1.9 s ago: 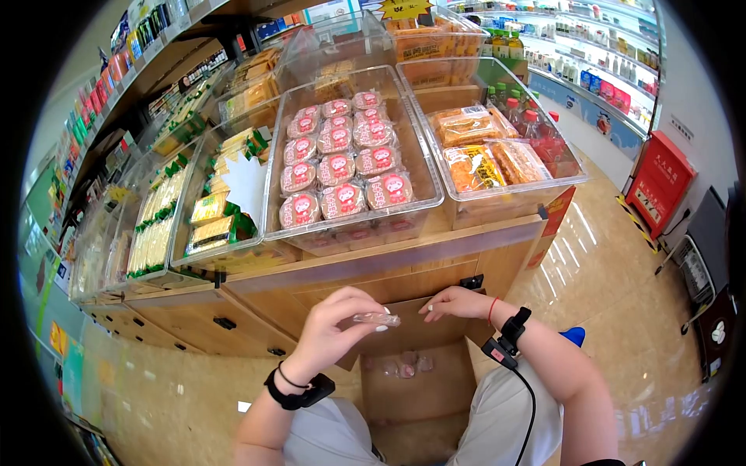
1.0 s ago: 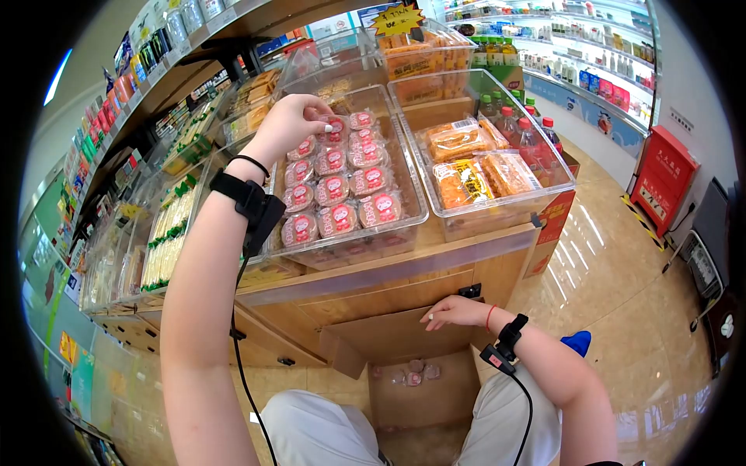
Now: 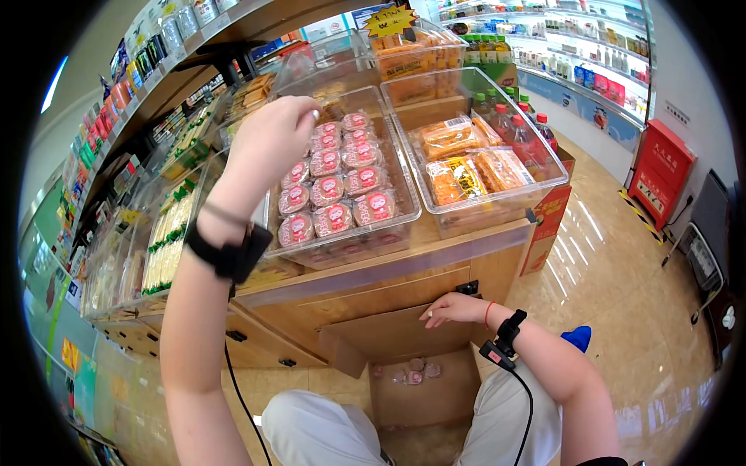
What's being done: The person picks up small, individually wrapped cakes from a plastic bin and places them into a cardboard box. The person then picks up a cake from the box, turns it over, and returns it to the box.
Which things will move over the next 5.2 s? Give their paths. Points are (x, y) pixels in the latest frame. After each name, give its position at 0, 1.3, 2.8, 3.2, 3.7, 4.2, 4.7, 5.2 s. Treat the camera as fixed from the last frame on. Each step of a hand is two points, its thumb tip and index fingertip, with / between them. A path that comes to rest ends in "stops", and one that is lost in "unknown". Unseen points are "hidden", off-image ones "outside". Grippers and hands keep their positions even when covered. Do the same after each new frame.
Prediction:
round wrapped cake with pink label: (400, 376) (400, 376) (435, 363) (381, 316) (374, 310) stops
left hand: (310, 119)/(312, 114) (390, 386)/(391, 375) (444, 362)/(447, 359) (375, 322)/(397, 303) (365, 319)/(390, 293) (363, 318)/(385, 294) (363, 322)/(384, 297) (370, 316)/(386, 305)

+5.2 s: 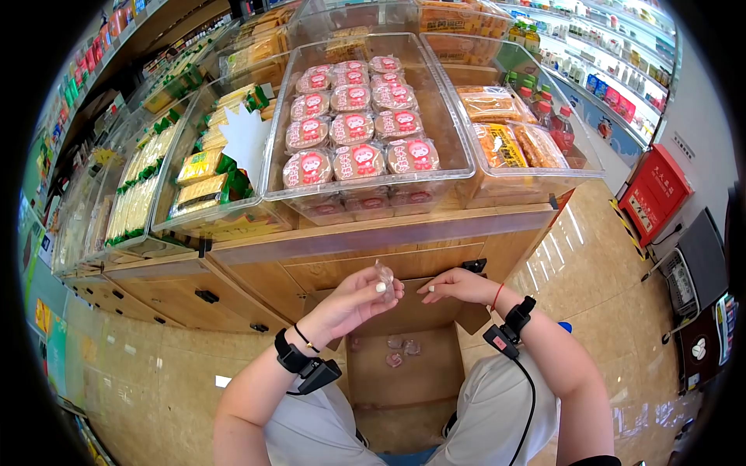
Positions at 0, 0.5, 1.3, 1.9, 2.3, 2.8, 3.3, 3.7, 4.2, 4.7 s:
left hand: (381, 287)/(396, 275) (381, 282)/(397, 277) (376, 280)/(399, 270) (377, 273)/(406, 263) (376, 271)/(404, 265) (378, 272)/(409, 266) (375, 280)/(407, 267) (379, 274)/(405, 271) (375, 272)/(402, 269) (396, 289)/(402, 276)

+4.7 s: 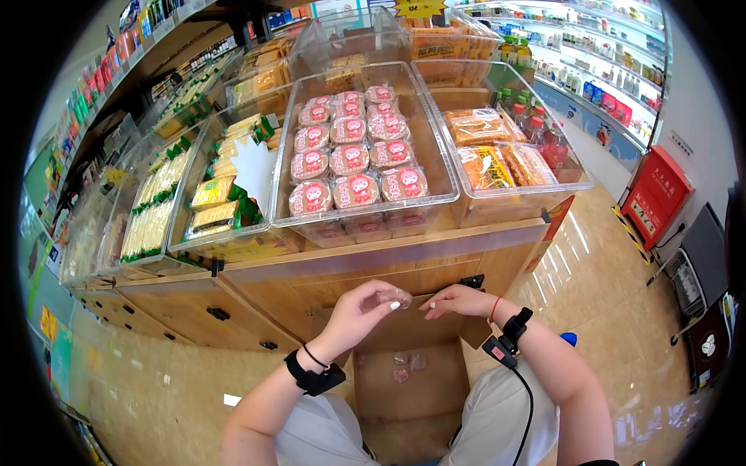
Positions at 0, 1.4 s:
round wrapped cake with pink label: (396, 299) (369, 97)
left hand: (395, 305)/(400, 293) (375, 106)/(374, 98)

